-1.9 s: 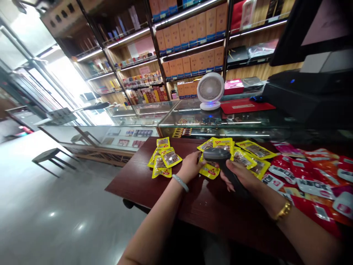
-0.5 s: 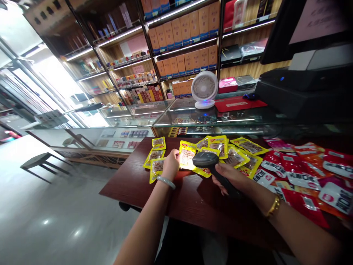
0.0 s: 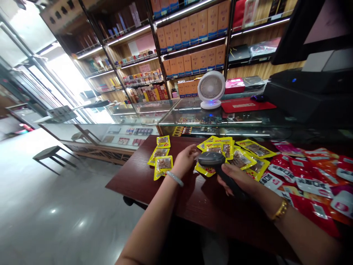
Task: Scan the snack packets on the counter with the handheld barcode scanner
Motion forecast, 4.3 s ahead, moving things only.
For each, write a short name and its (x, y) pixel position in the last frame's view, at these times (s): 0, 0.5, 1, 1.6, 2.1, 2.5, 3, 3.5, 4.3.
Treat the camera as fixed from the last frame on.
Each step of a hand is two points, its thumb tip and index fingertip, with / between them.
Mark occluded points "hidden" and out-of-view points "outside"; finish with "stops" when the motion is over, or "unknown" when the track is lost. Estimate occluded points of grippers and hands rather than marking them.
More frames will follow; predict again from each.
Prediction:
black handheld barcode scanner: (217, 164) (215, 166) (215, 167) (218, 162) (208, 165) (212, 166) (219, 173) (219, 176) (231, 178)
yellow snack packet: (163, 166) (175, 170) (184, 165) (221, 143) stops
yellow snack packet: (159, 154) (159, 154) (159, 154) (157, 155) (169, 160) (187, 157) (219, 191) stops
yellow snack packet: (163, 141) (163, 141) (163, 141) (163, 141) (163, 141) (163, 141) (159, 139) (173, 143) (198, 163)
left hand: (197, 153)/(197, 148) (169, 167)/(165, 168) (178, 159)/(174, 161) (174, 149)/(170, 148) (165, 160)/(160, 159) (182, 157)/(177, 154) (177, 138)/(171, 134) (173, 146)/(167, 135) (194, 171)/(190, 151)
right hand: (221, 164)/(216, 173) (219, 167)/(212, 174) (219, 166)/(213, 174) (222, 163)/(215, 172) (210, 165)/(208, 174) (211, 171)/(213, 177) (216, 178)/(217, 182) (217, 181)/(219, 188) (228, 184)/(228, 190)

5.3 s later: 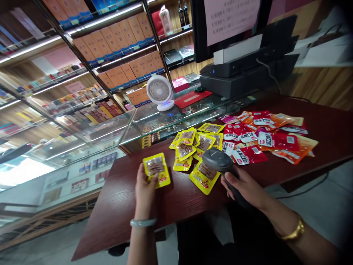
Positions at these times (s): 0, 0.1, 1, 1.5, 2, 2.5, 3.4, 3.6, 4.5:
black handheld barcode scanner: (222, 165) (226, 164) (229, 176) (218, 180) (216, 178) (210, 178) (205, 174) (209, 174) (216, 172)
yellow snack packet: (182, 163) (182, 163) (182, 163) (182, 163) (185, 166) (179, 172) (144, 178) (144, 174) (136, 168)
yellow snack packet: (205, 175) (205, 175) (196, 178) (153, 176) (146, 178) stops
right hand: (224, 173)/(225, 179) (227, 172)/(227, 177) (232, 184)/(234, 191) (221, 188)/(223, 194) (218, 187)/(220, 192) (212, 184)/(214, 191) (208, 181)/(210, 189) (212, 180)/(214, 188) (222, 177)/(216, 181)

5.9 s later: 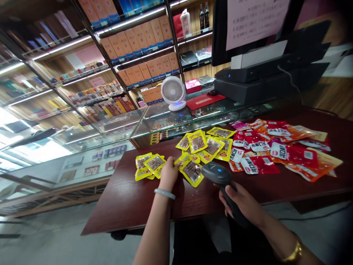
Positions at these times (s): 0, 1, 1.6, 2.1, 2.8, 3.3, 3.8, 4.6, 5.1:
black handheld barcode scanner: (221, 179) (216, 180) (220, 178) (222, 176) (221, 176) (220, 176) (223, 172) (226, 157) (211, 146)
yellow snack packet: (191, 172) (158, 167) (158, 167) (158, 167) (158, 167) (158, 167) (158, 167) (158, 167) hidden
yellow snack packet: hidden (186, 142) (196, 146) (184, 147) (163, 148) stops
yellow snack packet: (191, 158) (191, 158) hidden hidden (191, 156) (194, 157) (191, 158) (153, 159) (153, 156)
left hand: (179, 162)/(177, 163) (188, 143)/(181, 146) (187, 146)/(188, 146) unknown
right hand: (224, 185)/(221, 191) (222, 187)/(218, 192) (225, 184)/(219, 189) (228, 181)/(218, 185) (226, 182)/(218, 186) (226, 183)/(219, 188) (229, 177)/(219, 182) (231, 162)/(227, 170) (212, 145)/(214, 153)

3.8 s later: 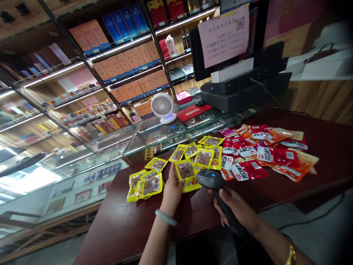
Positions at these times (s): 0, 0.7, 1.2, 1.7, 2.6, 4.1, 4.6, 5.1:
black handheld barcode scanner: (214, 184) (214, 169) (199, 159) (194, 148) (195, 151) (202, 149) (201, 151) (202, 147)
yellow snack packet: (185, 171) (146, 177) (146, 174) (146, 174) hidden hidden hidden hidden
yellow snack packet: (178, 153) (178, 153) (178, 155) (176, 147) (146, 167) hidden hidden hidden
yellow snack packet: hidden hidden hidden (189, 162) (189, 162) (195, 161) (186, 155) (162, 161)
left hand: (184, 178)/(174, 164) (145, 176)/(134, 165) (175, 157)/(173, 157) (178, 154)/(175, 153) (146, 163)/(140, 164) (186, 157)/(182, 162) (178, 155)/(176, 158) (155, 158)/(152, 159)
right hand: (219, 189)/(212, 195) (218, 174)/(216, 181) (199, 159)/(203, 165) (195, 147)/(196, 156) (198, 151)/(202, 159) (201, 148)/(207, 156) (201, 151)/(206, 159) (204, 143)/(204, 155)

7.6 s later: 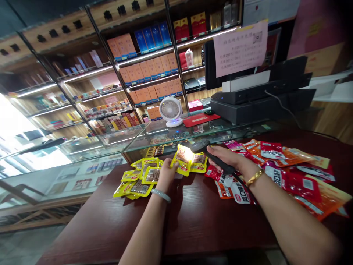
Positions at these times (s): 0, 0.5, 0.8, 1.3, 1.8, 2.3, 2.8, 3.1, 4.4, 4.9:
black handheld barcode scanner: (205, 149) (206, 149) (208, 147) (207, 149) (227, 148) (233, 152) (241, 154) (232, 160) (248, 204) (245, 199)
yellow snack packet: (183, 159) (173, 164) (167, 166) hidden hidden hidden hidden hidden hidden hidden
yellow snack packet: (199, 163) (199, 163) (201, 162) (185, 160) (172, 162) (172, 162) (172, 162) (172, 162) hidden hidden
yellow snack packet: (214, 150) (214, 150) (214, 150) (214, 150) (214, 150) (214, 150) (218, 151) (208, 152) (173, 163) (173, 163)
left hand: (178, 163)/(175, 164) (173, 159)/(167, 153) (199, 163)/(190, 159) (183, 162)/(177, 161) (187, 153)/(181, 149) (205, 151)/(203, 151) (219, 157)/(211, 149) (204, 158)/(200, 151) (220, 174)/(208, 171) (218, 179)/(209, 169)
right hand: (207, 146)/(210, 158) (208, 145)/(211, 157) (210, 144)/(212, 155) (209, 146)/(210, 157) (228, 149)/(230, 157) (231, 151)/(235, 162) (238, 156)/(239, 164) (231, 161)/(230, 170) (248, 212)/(251, 225) (245, 208)/(245, 216)

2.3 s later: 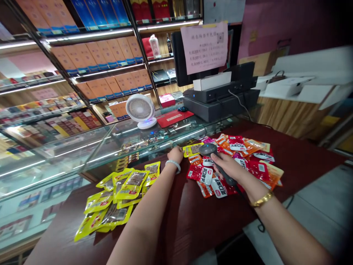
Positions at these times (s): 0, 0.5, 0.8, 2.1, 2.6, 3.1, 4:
black handheld barcode scanner: (211, 153) (218, 155) (212, 163) (230, 201) (226, 198) (196, 196) (228, 190)
yellow snack packet: (192, 150) (196, 151) (187, 155) (153, 172) stops
red and white snack packet: (196, 173) (196, 173) (196, 173) (197, 173) (195, 178) (178, 170) (173, 170)
left hand: (184, 151)/(182, 152) (197, 156)/(189, 149) (185, 161)/(179, 154) (201, 174)/(190, 172) (200, 179)/(191, 170) (173, 166)/(174, 165) (206, 187)/(200, 186)
right hand: (210, 154)/(213, 162) (217, 157)/(216, 164) (212, 166)/(211, 172) (231, 211)/(233, 218) (228, 209)/(228, 212) (197, 204)/(199, 209) (231, 197)/(229, 205)

